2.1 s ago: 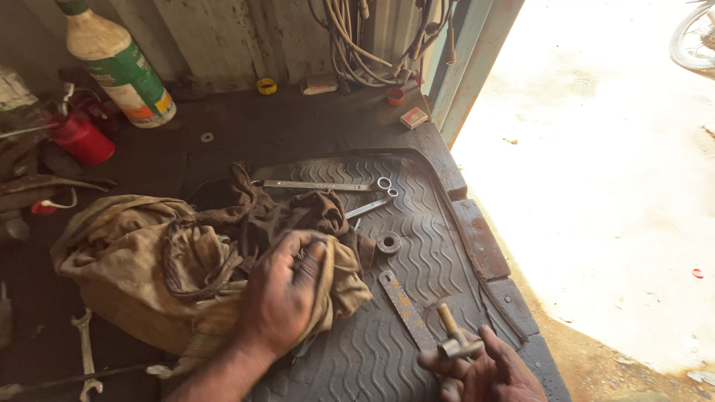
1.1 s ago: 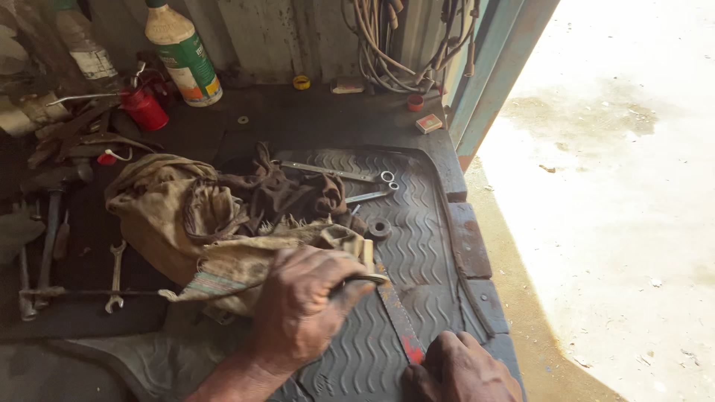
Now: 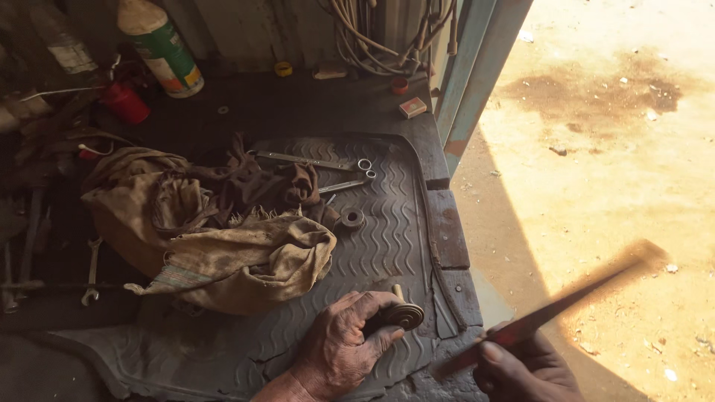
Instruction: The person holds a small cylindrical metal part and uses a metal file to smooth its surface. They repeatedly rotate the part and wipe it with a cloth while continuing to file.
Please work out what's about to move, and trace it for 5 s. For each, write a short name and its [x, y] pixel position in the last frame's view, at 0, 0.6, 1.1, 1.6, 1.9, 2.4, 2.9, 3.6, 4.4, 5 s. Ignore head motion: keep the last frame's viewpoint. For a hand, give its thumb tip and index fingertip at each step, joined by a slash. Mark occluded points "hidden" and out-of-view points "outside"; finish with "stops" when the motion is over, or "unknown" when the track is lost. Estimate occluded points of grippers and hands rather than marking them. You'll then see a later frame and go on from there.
round metal part with cylindrical stem: [402, 313] [411, 333] [408, 339] [406, 333] [414, 334] [416, 346] [411, 342] [409, 338] [409, 336] [404, 331]
long flat hacksaw blade (file): [547, 313] [442, 361] [427, 372] [439, 365] [446, 360] [440, 374] [428, 348] [424, 366] [425, 359] [473, 388]
left hand: [400, 335]/[400, 305] [410, 347]/[410, 320] [396, 350]/[397, 335] [393, 342]/[400, 329] [395, 338]/[406, 329] [398, 357]/[404, 333] [395, 365]/[403, 324] [399, 358]/[403, 322] [400, 356]/[403, 323] [395, 353]/[402, 321]
right hand: [503, 347]/[501, 332] [471, 380]/[461, 374] [478, 396]/[461, 383] unknown

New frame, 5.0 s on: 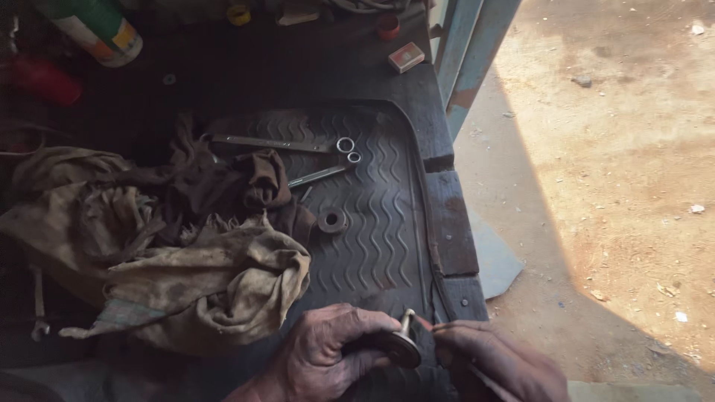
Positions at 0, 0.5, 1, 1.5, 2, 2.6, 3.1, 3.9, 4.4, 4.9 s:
round metal part with cylindrical stem: [401, 343] [398, 341] [399, 342] [387, 332] [392, 329] [397, 333] [399, 330] [385, 326] stops
long flat hacksaw blade (file): [480, 375] [429, 339] [501, 351] [495, 363] [470, 369] [466, 364] [454, 351] [464, 358] [468, 359] [445, 362]
left hand: [391, 366]/[398, 333] [389, 360]/[394, 329] [388, 361]/[394, 324] [383, 361]/[386, 308] [390, 362]/[383, 310] [391, 363]/[392, 316] [387, 359]/[391, 317] [388, 359]/[382, 303] [393, 351]/[384, 299] [391, 354]/[384, 300]
right hand: [457, 354]/[451, 335] [455, 339]/[447, 327] [461, 335]/[463, 318] [438, 336]/[439, 316] [423, 343]/[424, 324] [430, 337]/[428, 315] [430, 334]/[425, 316] [432, 353]/[424, 332] [433, 348]/[426, 319] [431, 347]/[423, 318]

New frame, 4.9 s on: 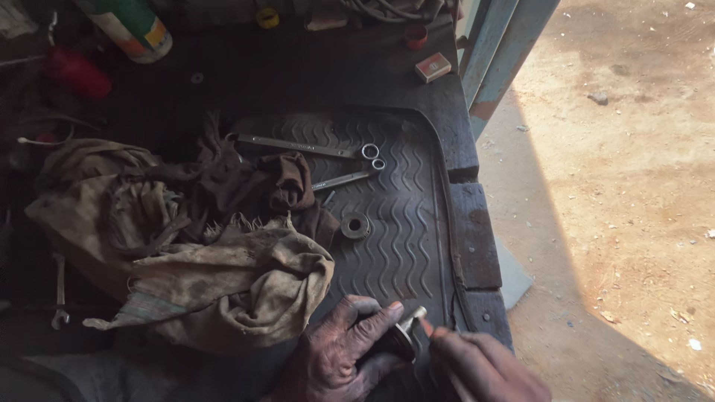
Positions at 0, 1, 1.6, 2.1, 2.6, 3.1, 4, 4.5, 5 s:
round metal part with cylindrical stem: [403, 337] [401, 331] [398, 333] [403, 324] [390, 328] [398, 326] [398, 331] [398, 330] [404, 334]
long flat hacksaw blade (file): [459, 377] [467, 379] [542, 353] [540, 363] [484, 379] [463, 364] [472, 366] [480, 359] [531, 328]
left hand: [404, 365]/[401, 310] [404, 360]/[399, 310] [418, 363]/[401, 298] [388, 337]/[393, 320] [366, 330]/[378, 316] [381, 329]/[390, 313] [383, 337]/[390, 315] [384, 334]/[383, 316] [386, 333]/[387, 314]
right hand: [444, 361]/[437, 330] [443, 362]/[430, 327] [466, 310]/[473, 294] [458, 321]/[466, 302] [431, 344]/[433, 323] [429, 348]/[425, 320] [433, 340]/[425, 316] [424, 328]/[416, 310] [425, 315]/[422, 307]

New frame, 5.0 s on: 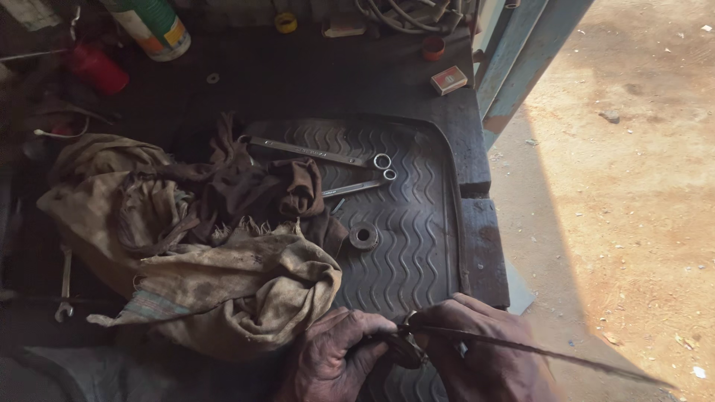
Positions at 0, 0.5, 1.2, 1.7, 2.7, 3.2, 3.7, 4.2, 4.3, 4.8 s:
long flat hacksaw blade (file): [536, 351] [506, 300] [548, 353] [520, 318] [530, 285] [587, 365] [544, 387] [537, 390] [558, 377] [552, 378]
left hand: [387, 345]/[390, 327] [386, 345]/[390, 325] [386, 345]/[389, 328] [385, 344]/[390, 326] [383, 341]/[390, 322] [399, 379]/[396, 320] [391, 357]/[394, 320] [391, 362]/[399, 322] stops
right hand: [428, 330]/[425, 321] [440, 323]/[435, 312] [435, 331]/[439, 317] [436, 321]/[437, 310] [445, 310]/[447, 297] [463, 340]/[472, 320] [425, 343]/[432, 325] [432, 332]/[439, 316] [437, 329]/[442, 311] [435, 330]/[440, 310]

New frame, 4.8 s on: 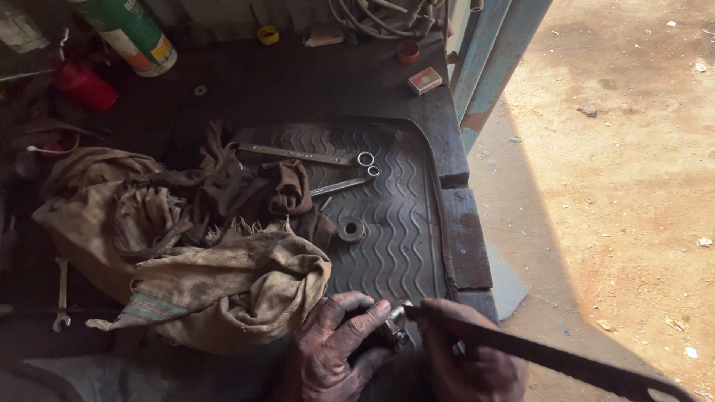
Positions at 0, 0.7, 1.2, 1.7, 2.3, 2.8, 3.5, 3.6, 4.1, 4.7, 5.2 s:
round metal part with cylindrical stem: [388, 329] [385, 325] [381, 324] [377, 324] [371, 320] [371, 315] [370, 309] [370, 310] [374, 302] stops
long flat hacksaw blade (file): [538, 354] [532, 348] [536, 322] [527, 337] [536, 331] [524, 351] [526, 307] [525, 297] [542, 285] [517, 288] [482, 270]
left hand: [388, 356]/[388, 308] [386, 349]/[385, 303] [394, 355]/[383, 299] [392, 349]/[378, 295] [390, 343]/[369, 294] [390, 337]/[368, 290] [390, 327]/[366, 288] [391, 328]/[365, 286] [394, 330]/[373, 274] [391, 323]/[381, 272] [388, 330]/[382, 278]
right hand: [427, 318]/[431, 298] [423, 317]/[429, 300] [426, 313]/[432, 294] [426, 311]/[433, 296] [424, 312]/[432, 296] [421, 311]/[430, 293] [421, 305]/[423, 288] [425, 302]/[427, 284] [434, 285]/[439, 269] [423, 292]/[431, 275] [417, 293]/[415, 280]

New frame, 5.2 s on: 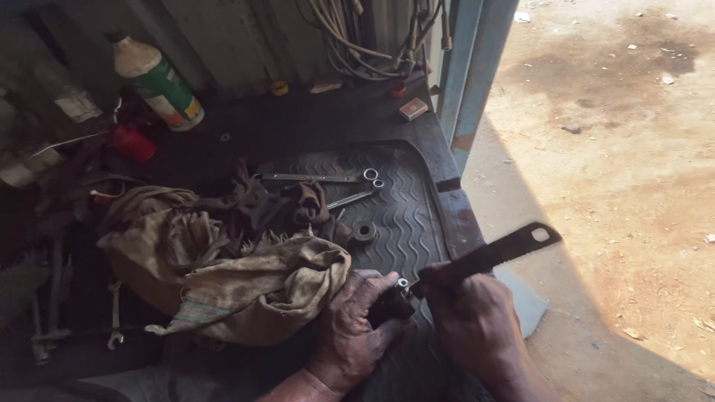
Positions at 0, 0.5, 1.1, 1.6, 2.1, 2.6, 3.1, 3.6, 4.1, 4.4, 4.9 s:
long flat hacksaw blade (file): [485, 258] [472, 241] [483, 221] [581, 304] [522, 315] [570, 282] [513, 234] [484, 208] [503, 228] [508, 241] [507, 252]
left hand: [408, 327]/[397, 277] [409, 328]/[400, 278] [409, 327]/[398, 278] [409, 329]/[397, 278] [410, 329]/[398, 280] [412, 332]/[400, 280] [411, 334]/[403, 279] [408, 336]/[401, 282] [405, 328]/[388, 274] [406, 318]/[388, 266] [406, 317]/[388, 266]
right hand: [430, 287]/[427, 275] [424, 284]/[422, 279] [438, 271]/[434, 266] [470, 320]/[476, 301] [488, 326]/[496, 309] [458, 298]/[466, 278] [432, 284]/[435, 286] [430, 273]/[432, 278] [434, 277]/[434, 273] stops

